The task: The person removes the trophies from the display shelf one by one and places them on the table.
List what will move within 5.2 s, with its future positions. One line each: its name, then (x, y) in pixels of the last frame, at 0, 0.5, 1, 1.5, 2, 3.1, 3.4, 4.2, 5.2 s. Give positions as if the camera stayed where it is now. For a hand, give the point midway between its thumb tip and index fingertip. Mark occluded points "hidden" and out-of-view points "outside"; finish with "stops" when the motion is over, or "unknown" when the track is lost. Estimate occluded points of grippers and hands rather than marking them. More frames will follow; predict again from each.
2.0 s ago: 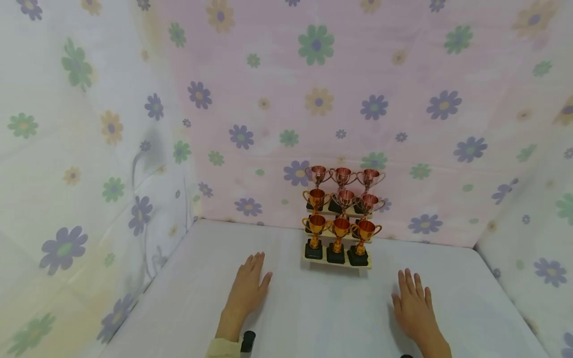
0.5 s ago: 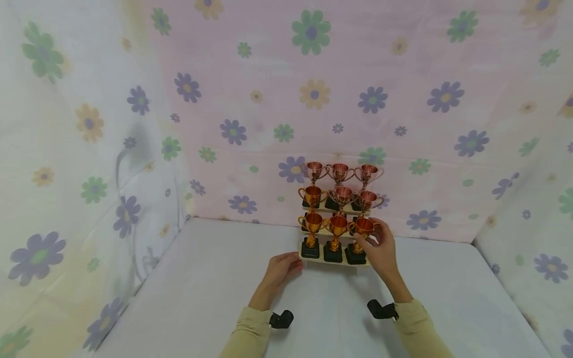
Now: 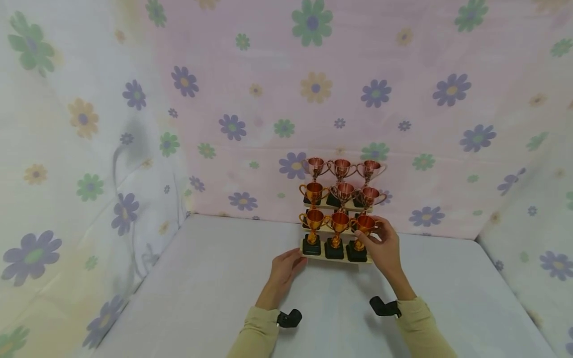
gold trophy with black base: (361, 236) (362, 237) (365, 243) (384, 253) (404, 246) (402, 223) stops
right hand: (356, 224) (356, 226) (361, 233) (381, 243) (405, 238) (399, 214) stops

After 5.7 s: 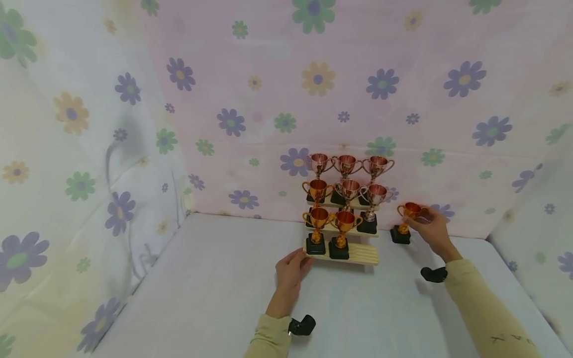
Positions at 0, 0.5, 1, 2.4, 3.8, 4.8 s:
gold trophy with black base: (342, 233) (342, 233) (342, 233) (342, 233) (365, 237) (415, 240)
right hand: (401, 214) (407, 246) (371, 257) (337, 221) (361, 226) (416, 229)

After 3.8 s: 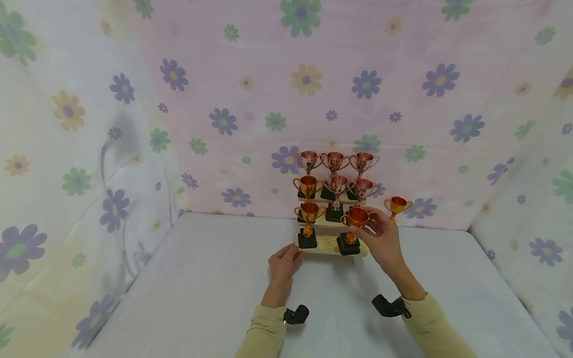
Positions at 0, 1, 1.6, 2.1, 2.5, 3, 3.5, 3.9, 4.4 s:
gold trophy with black base: (354, 229) (400, 230) (416, 229) (418, 222) (418, 219) stops
right hand: (349, 218) (400, 221) (415, 219) (416, 212) (417, 209) (417, 208) (419, 220) (423, 254) (381, 265)

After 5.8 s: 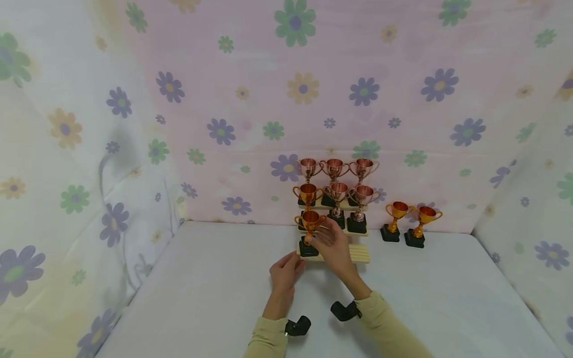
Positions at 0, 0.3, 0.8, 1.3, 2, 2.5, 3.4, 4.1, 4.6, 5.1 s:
gold trophy with black base: (309, 232) (309, 232) (311, 232) (328, 238) (368, 246) (405, 248) (437, 242) (440, 232) (452, 231) (452, 230)
right hand: (309, 227) (307, 227) (305, 223) (326, 229) (367, 238) (404, 238) (435, 231) (438, 221) (448, 221) (448, 221)

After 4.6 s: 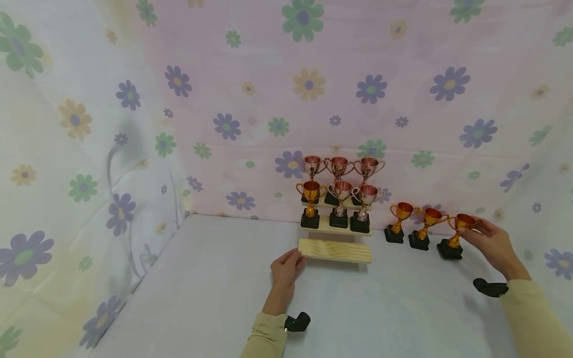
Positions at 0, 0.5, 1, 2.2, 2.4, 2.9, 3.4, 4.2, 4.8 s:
rose-gold trophy with black base: (364, 207) (364, 207) (364, 207) (364, 207) (364, 207) (363, 207) (363, 208) (375, 217) (401, 232)

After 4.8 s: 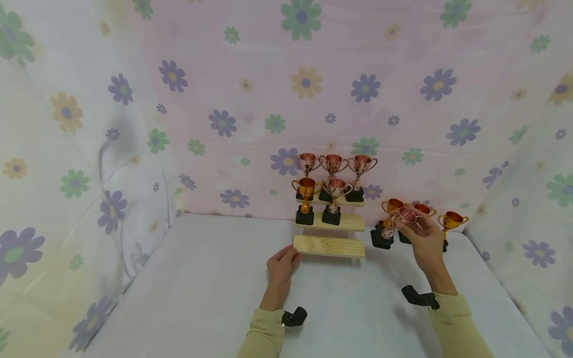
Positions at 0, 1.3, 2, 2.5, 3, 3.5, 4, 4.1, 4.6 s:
right hand: (396, 215) (395, 219) (393, 229) (392, 264) (368, 254) (347, 207) (335, 187) (332, 187) (329, 187)

